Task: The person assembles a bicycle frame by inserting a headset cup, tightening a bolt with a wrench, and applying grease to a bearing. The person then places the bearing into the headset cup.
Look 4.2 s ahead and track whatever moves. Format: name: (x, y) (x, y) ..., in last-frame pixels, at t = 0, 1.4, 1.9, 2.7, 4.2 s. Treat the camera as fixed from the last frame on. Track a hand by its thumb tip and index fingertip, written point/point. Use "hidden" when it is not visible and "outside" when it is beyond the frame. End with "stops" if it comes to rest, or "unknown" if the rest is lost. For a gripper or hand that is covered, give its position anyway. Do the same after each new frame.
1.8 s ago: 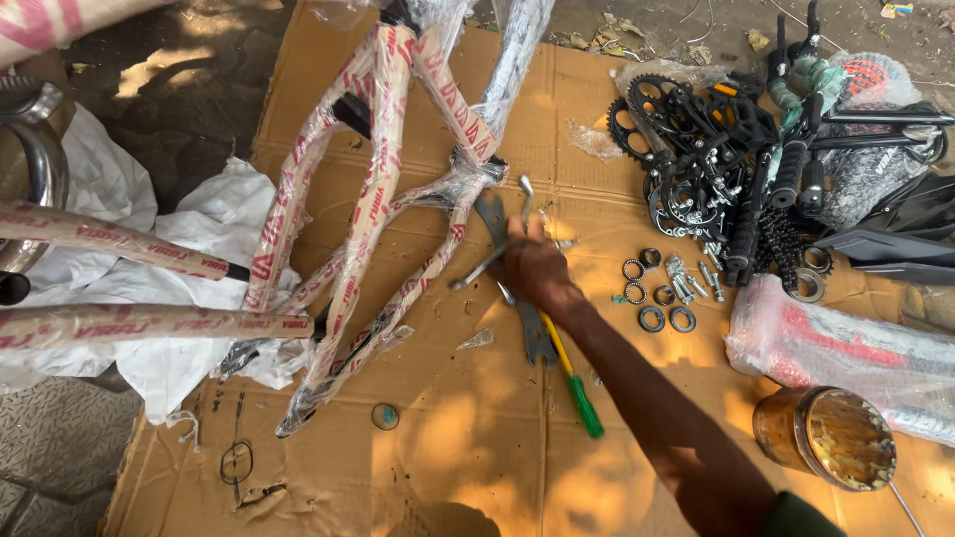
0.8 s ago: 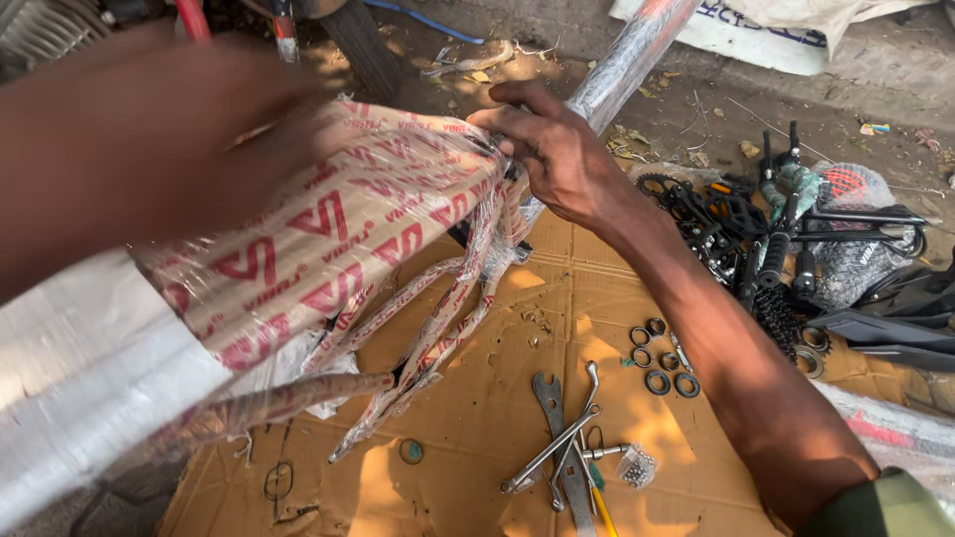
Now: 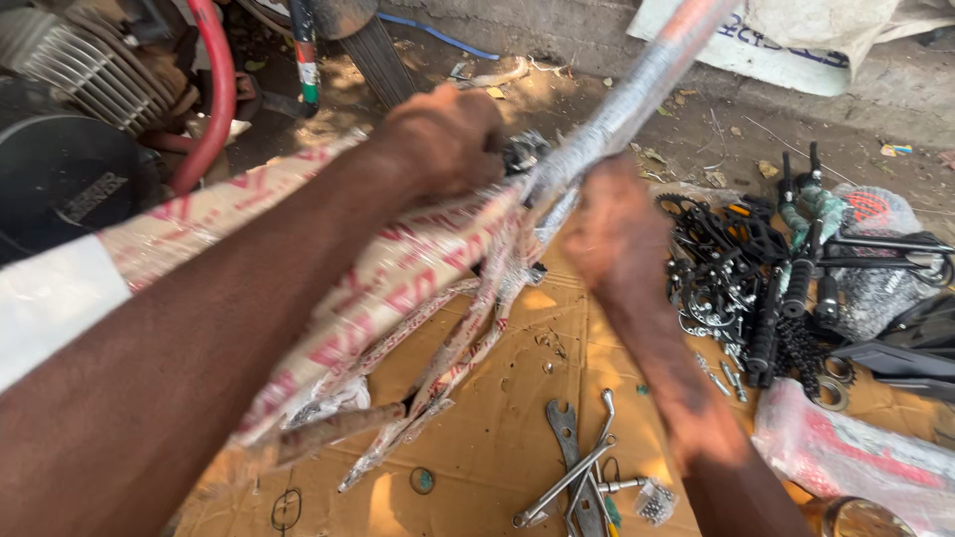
left hand: (492, 172)/(488, 151) (495, 130)/(489, 129) (530, 140)/(520, 129) (512, 131)/(527, 126) (587, 186)/(606, 148)
right hand: (589, 210)/(591, 179) (551, 158)/(544, 146) (557, 150)/(544, 141) (567, 146)/(556, 139) (741, 367)/(736, 366)

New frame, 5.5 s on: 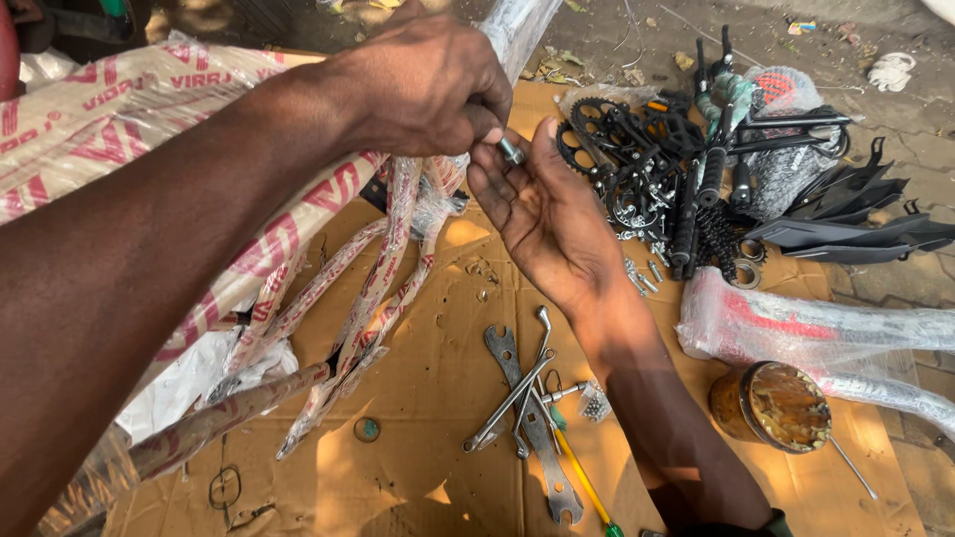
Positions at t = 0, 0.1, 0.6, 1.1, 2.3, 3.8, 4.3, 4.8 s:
silver bolt: (507, 148) (509, 145) (514, 146) (512, 147) (397, 21) (443, 60) (440, 51) (445, 58)
small silver nut: (516, 157) (518, 154) (522, 155) (517, 184) (484, 302) (477, 94) (491, 81) (475, 104)
left hand: (486, 122)/(487, 127) (485, 122)/(486, 126) (493, 128)/(494, 123) (488, 127)/(488, 139) (384, 20)/(401, 7) outside/(405, 30) (433, 30)/(415, 26) (428, 30)/(428, 19)
right hand: (528, 143)/(497, 135) (523, 147)/(496, 135) (531, 154)/(507, 142) (538, 155)/(507, 167) (492, 303)/(483, 297) (473, 94)/(472, 79) (458, 74)/(461, 63) (477, 101)/(469, 91)

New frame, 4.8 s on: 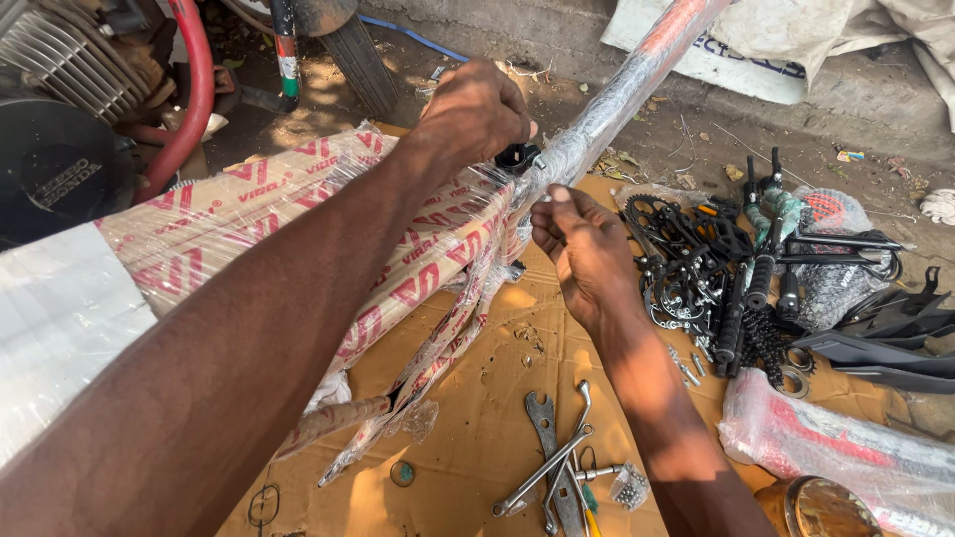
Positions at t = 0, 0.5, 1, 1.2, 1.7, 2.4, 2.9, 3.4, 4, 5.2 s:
small silver nut: (554, 194) (541, 165) (539, 167) (539, 167) (542, 168) (541, 165) stops
left hand: (526, 133)/(526, 125) (530, 131)/(519, 129) (528, 133)/(517, 127) (531, 132)/(521, 127) (533, 127)/(517, 126) (529, 131)/(517, 127) (532, 129)/(519, 127) (529, 131)/(518, 125) (527, 133)/(516, 126) (512, 163)/(485, 140)
right hand: (557, 192)/(549, 182) (539, 179)/(550, 158) (540, 173)/(542, 168) (538, 174)/(547, 154) (539, 178)/(550, 159) (539, 178)/(551, 166) (551, 156)/(533, 191) (556, 203)/(560, 177) (545, 213)/(544, 186) (717, 350)/(748, 335)

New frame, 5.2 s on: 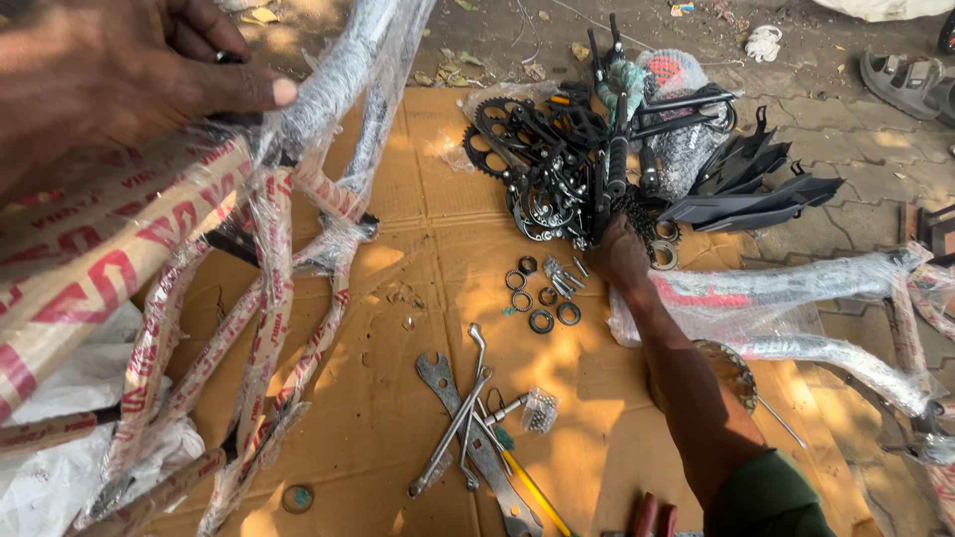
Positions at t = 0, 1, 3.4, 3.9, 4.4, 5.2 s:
offset silver ring spanner: (472, 406) (472, 406) (472, 406) (469, 411) (487, 382) (389, 41)
black metal seat post tube: hidden (606, 214) (206, 33) (211, 51) (216, 70) (210, 7)
left hand: (282, 95)/(236, 70) (274, 128)/(215, 69) (242, 41)/(242, 40) unknown
right hand: (595, 240)/(618, 218) (597, 234)/(593, 212) (469, 365)/(456, 340) (482, 379)/(469, 384) (471, 389)/(482, 359) (442, 110)/(421, 88)

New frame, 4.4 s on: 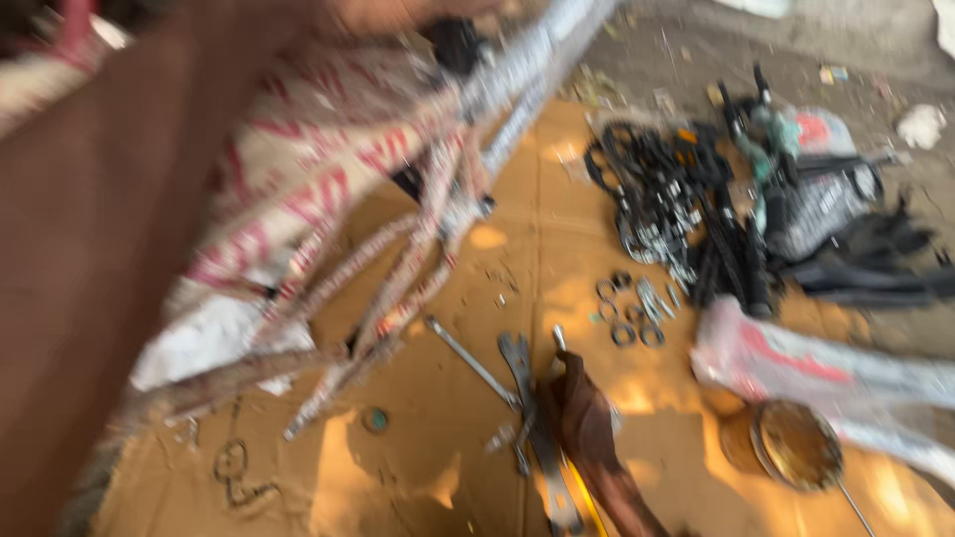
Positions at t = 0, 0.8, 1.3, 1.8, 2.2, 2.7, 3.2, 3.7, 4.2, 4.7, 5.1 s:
offset silver ring spanner: (566, 380) (636, 40) outside (583, 98) (578, 122) outside (568, 108) (519, 130) (629, 35) (524, 121) (566, 14)
black metal seat post tube: (455, 37) outside (464, 12) (460, 18) (455, 19) (456, 15) (458, 22) (456, 27) (456, 16) stops
left hand: (477, 31)/(467, 14) (506, 57)/(494, 41) (501, 74)/(457, 16) (476, 95)/(460, 62) (481, 112)/(474, 46) (505, 80)/(474, 64) (460, 90)/(454, 56) (458, 92)/(457, 45) (497, 114)/(467, 52) (497, 99)/(471, 56) (487, 89)/(464, 45)
right hand: (543, 386)/(560, 360) (639, 103)/(620, 83) outside (560, 76)/(556, 17) (571, 63)/(530, 102) outside (514, 81)/(529, 85) (485, 148)/(503, 117) (525, 103)/(520, 80) (509, 88)/(501, 93) (517, 78)/(518, 76)

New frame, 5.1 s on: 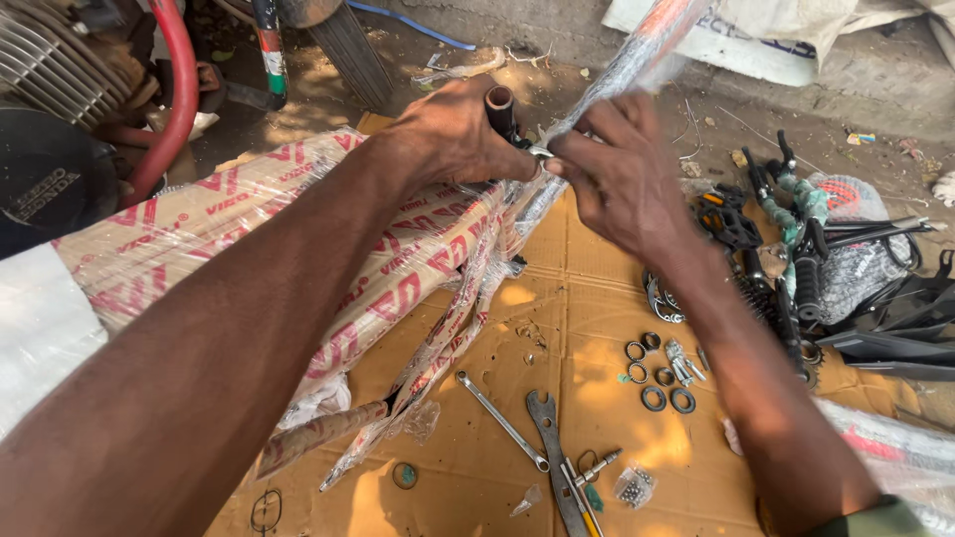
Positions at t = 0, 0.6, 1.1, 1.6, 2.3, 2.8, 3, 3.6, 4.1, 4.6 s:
offset silver ring spanner: (604, 116) (553, 213) (562, 211) (578, 190) (605, 142) (557, 203) (634, 157) (613, 182) (544, 218) (566, 187)
small silver nut: (540, 154) hidden hidden hidden hidden hidden (549, 170) (553, 175) hidden hidden
left hand: (531, 177)/(509, 135) (541, 182)/(498, 118) (542, 183)/(498, 110) (536, 185)/(503, 115) (523, 182)/(506, 157) (546, 190)/(512, 156) (531, 188)/(512, 153) (536, 185)/(504, 153) (535, 183)/(498, 143) (534, 176)/(513, 139)
right hand: (558, 166)/(558, 163) (545, 176)/(531, 181) (549, 184)/(539, 193) (554, 180)/(540, 191) (588, 173)/(572, 169) (548, 184)/(536, 198) (568, 183)/(564, 186) (557, 184)/(557, 197) (542, 190)/(532, 206) (535, 165)/(537, 184)

